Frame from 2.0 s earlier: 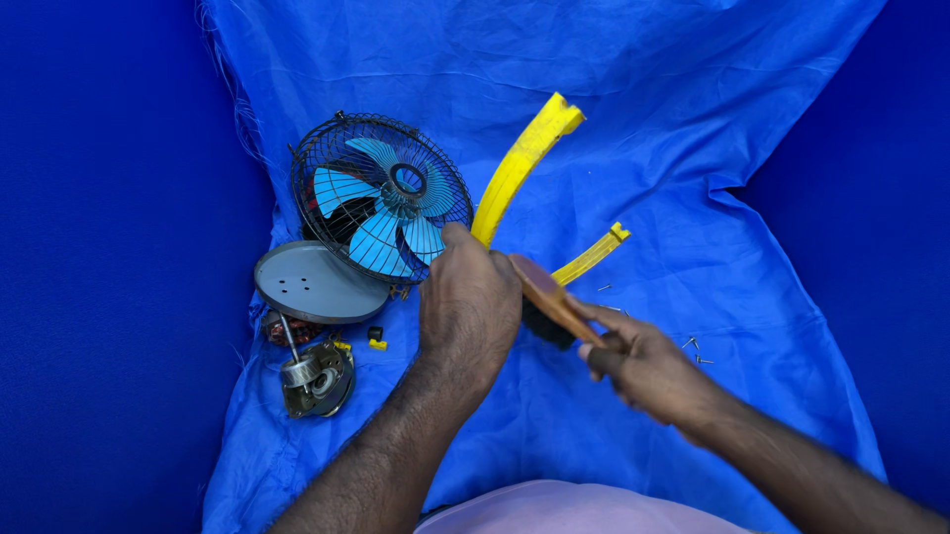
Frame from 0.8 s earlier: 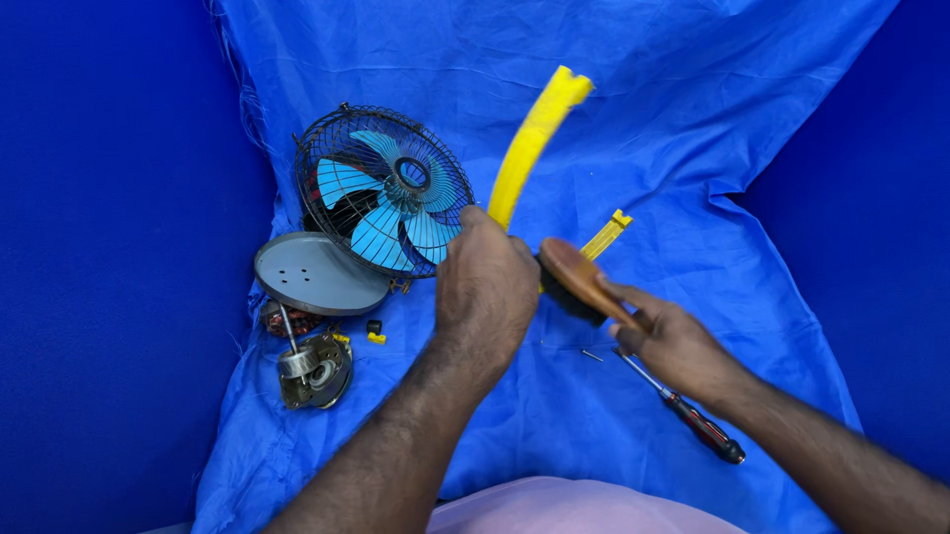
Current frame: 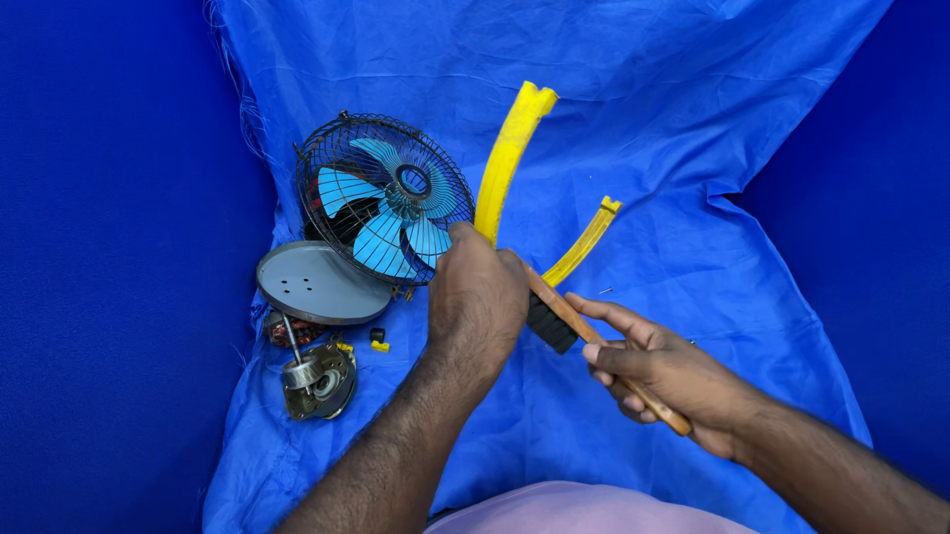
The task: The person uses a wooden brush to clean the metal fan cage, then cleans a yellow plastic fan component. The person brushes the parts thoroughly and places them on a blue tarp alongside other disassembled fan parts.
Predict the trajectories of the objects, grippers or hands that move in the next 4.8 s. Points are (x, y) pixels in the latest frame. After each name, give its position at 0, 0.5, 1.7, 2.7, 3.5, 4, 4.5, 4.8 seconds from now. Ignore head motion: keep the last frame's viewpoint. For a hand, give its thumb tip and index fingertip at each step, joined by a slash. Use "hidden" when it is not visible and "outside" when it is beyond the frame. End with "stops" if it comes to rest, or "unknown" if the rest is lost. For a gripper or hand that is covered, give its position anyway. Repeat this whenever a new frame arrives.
wooden brush with black bristles: (572, 322) (651, 237) (680, 138) (569, 187) (630, 176) (561, 183) (531, 217) (642, 189)
curved yellow plastic rim piece: (491, 205) (523, 215) (568, 179) (498, 198) (552, 163) (601, 152) (590, 165) (558, 181)
left hand: (507, 251)/(476, 249) (557, 249)/(529, 267) (472, 171)/(498, 159) (473, 163)/(514, 147) (436, 190)/(486, 175) (432, 197)/(476, 179) (416, 217)/(454, 200) (399, 240)/(436, 221)
right hand: (597, 358)/(583, 311) (645, 278)/(645, 288) (666, 221)/(672, 203) (630, 301)/(629, 198) (641, 246)/(663, 158) (614, 282)/(623, 199) (607, 312)/(601, 219) (654, 256)/(674, 182)

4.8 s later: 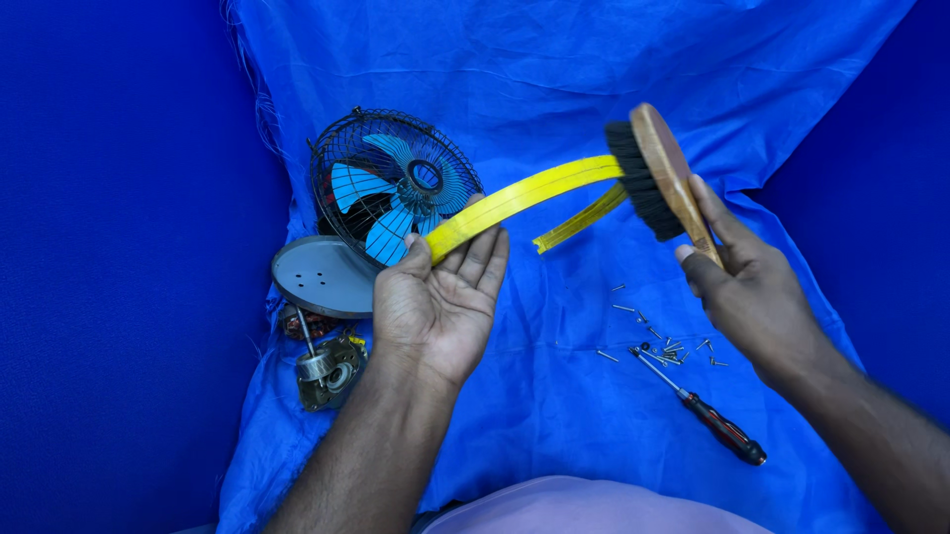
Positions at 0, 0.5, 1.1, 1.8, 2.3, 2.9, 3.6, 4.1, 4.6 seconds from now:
wooden brush with black bristles: (659, 181) (579, 215) (534, 242) (537, 247) (709, 187) (686, 168) (617, 208) (616, 210) (599, 214)
curved yellow plastic rim piece: (572, 175) (614, 171) (587, 172) (589, 191) (550, 245) (588, 241) (541, 246) (540, 245) (528, 247)
left hand: (412, 236)/(448, 217) (404, 258)/(432, 243) (392, 270)/(405, 261) (394, 276)/(409, 264) (398, 293)/(404, 286) (561, 254)/(550, 254) (518, 265)/(526, 263) (511, 268)/(518, 270) (508, 263)/(516, 265)
right hand: (671, 251)/(693, 174) (630, 307)/(634, 225) (604, 327)/(593, 238) (598, 328)/(595, 237) (677, 215)/(664, 226) (616, 240)/(627, 226) (652, 281)/(662, 212) (647, 285)/(656, 219) (639, 293)/(647, 217)

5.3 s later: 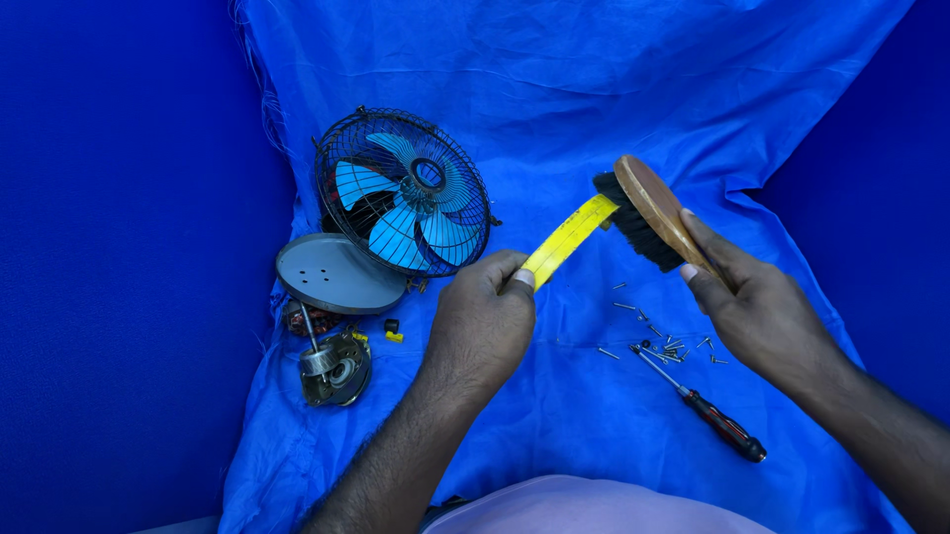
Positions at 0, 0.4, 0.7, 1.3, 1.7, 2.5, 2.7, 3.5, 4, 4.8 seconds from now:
wooden brush with black bristles: (650, 217) (628, 219) (621, 228) (603, 235) (655, 216) (607, 211) (618, 203) (656, 210) (669, 232) (735, 117)
curved yellow plastic rim piece: (555, 249) (545, 247) (539, 250) (531, 249) (559, 236) (527, 232) (530, 223) (544, 219) (433, 258) (596, 230)
left hand: (524, 276)/(534, 275) (520, 270)/(531, 273) (515, 272)/(524, 269) (515, 250)/(520, 291) (523, 253)/(529, 295) (509, 246)/(499, 303) (500, 239)/(491, 304) (505, 236)/(495, 305) (420, 206)/(439, 232) (489, 244)/(512, 265)
right hand: (673, 270)/(686, 207) (666, 291)/(673, 225) (668, 306)/(674, 237) (664, 318)/(667, 244) (683, 274)/(689, 216) (670, 283)/(671, 210) (664, 273)/(664, 196) (681, 266)/(683, 210) (674, 285)/(678, 304) (714, 169)/(688, 181)

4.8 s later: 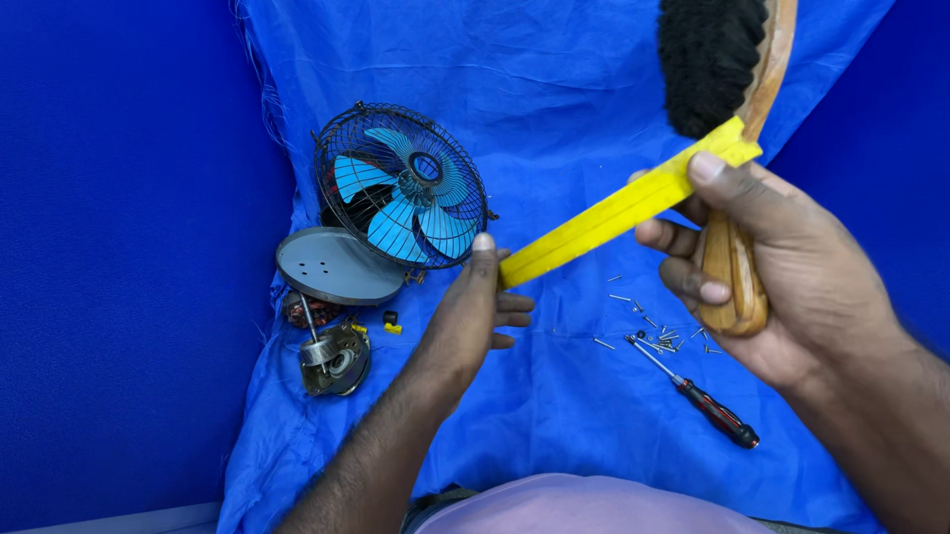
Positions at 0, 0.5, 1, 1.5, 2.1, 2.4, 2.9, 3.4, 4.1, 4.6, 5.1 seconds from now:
wooden brush with black bristles: (733, 111) (664, 163) (618, 275) (570, 321) (599, 284) (618, 217) (576, 335) (634, 252) (418, 243) (509, 244) (692, 367)
curved yellow plastic rim piece: (594, 227) (509, 244) (502, 230) (511, 222) (503, 240) (521, 263) (500, 267) (437, 276) (285, 245) (331, 266) (331, 266)
left hand: (486, 241)/(511, 262) (534, 283)/(504, 302) (533, 266)/(503, 291) (533, 261)/(504, 286) (533, 286)/(504, 311) (544, 303)/(509, 325) (535, 300)/(506, 332) (459, 255)/(459, 313) (266, 238)/(241, 240) (373, 302)/(355, 290) (632, 387)/(612, 375)
right hand: (712, 165)/(686, 177) (690, 195)/(654, 236) (652, 322)/(641, 271) (612, 351)/(595, 319) (647, 301)/(620, 300) (671, 248)/(662, 274) (628, 361)/(609, 332) (637, 303)/(636, 306) (410, 303)/(416, 286) (520, 313)/(525, 295) (721, 422)/(733, 405)

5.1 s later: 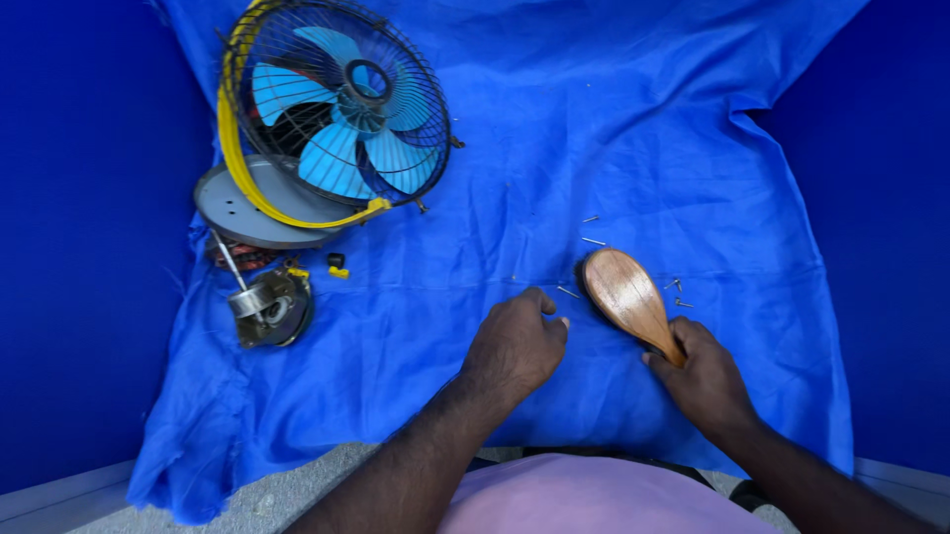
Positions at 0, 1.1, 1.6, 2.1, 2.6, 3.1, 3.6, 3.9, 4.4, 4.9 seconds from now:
wooden brush with black bristles: (628, 301) (777, 248) (685, 268) (737, 261) (749, 273) (754, 287) (718, 270) (487, 380) (554, 242) (529, 192)
bunch of small silver screws: (672, 289) (652, 298) (641, 274) (644, 271) (696, 298) (750, 326) (686, 303) stops
left hand: (564, 321)/(546, 307) (637, 299)/(627, 272) (667, 307)/(636, 277) (663, 275)/(647, 239) (692, 297)/(677, 265) (731, 307)/(714, 287) (629, 307)/(640, 286) (434, 389)/(426, 389) (418, 409)/(394, 377) (403, 399)/(381, 359)
right hand: (646, 356)/(661, 340) (744, 318)/(754, 311) (671, 319)/(663, 308) (711, 313)/(701, 286) (715, 317)/(711, 292) (725, 322)/(714, 309) (706, 332)/(702, 312) (555, 415)/(541, 358) (581, 295)/(584, 248) (556, 228)/(559, 190)

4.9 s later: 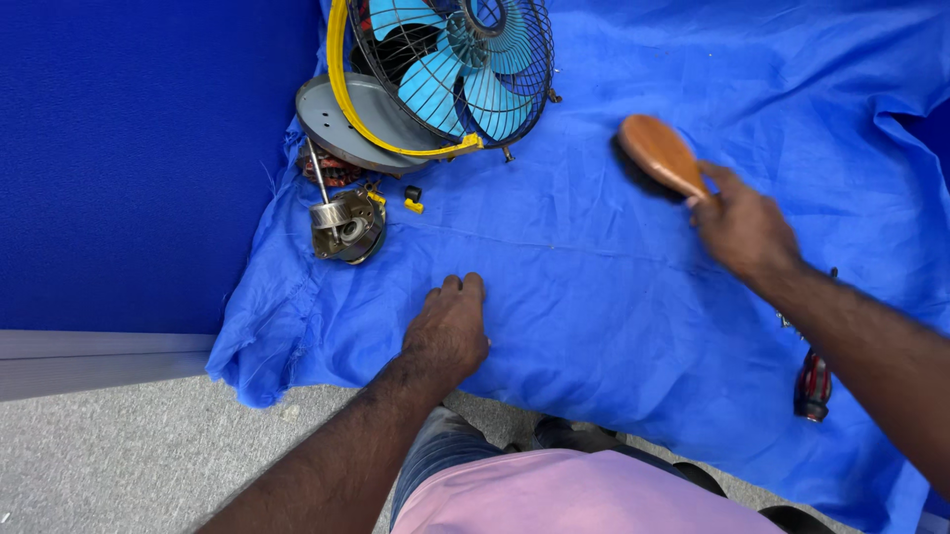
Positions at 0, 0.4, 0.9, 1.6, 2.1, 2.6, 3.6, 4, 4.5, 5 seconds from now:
wooden brush with black bristles: (661, 159) (537, 191) (578, 74) (656, 35) (716, 34) (714, 198) (684, 165) (718, 130) (610, 207) (606, 141)
left hand: (485, 338)/(471, 296) (481, 290)/(488, 248) (497, 288)/(492, 257) (498, 286)/(492, 258) (508, 287)/(499, 262) (604, 346)/(592, 318) (657, 352)/(654, 318) (657, 344)/(647, 320) (555, 329)/(528, 340) (561, 301)/(550, 265)
right hand: (683, 202)/(695, 162) (600, 219)/(586, 177) (615, 109)/(622, 75) (663, 88)/(684, 44) (731, 110)/(749, 62) (770, 230)/(768, 199) (747, 218)/(752, 185) (737, 186)/(742, 155) (666, 238)/(666, 208) (668, 180)/(672, 144)

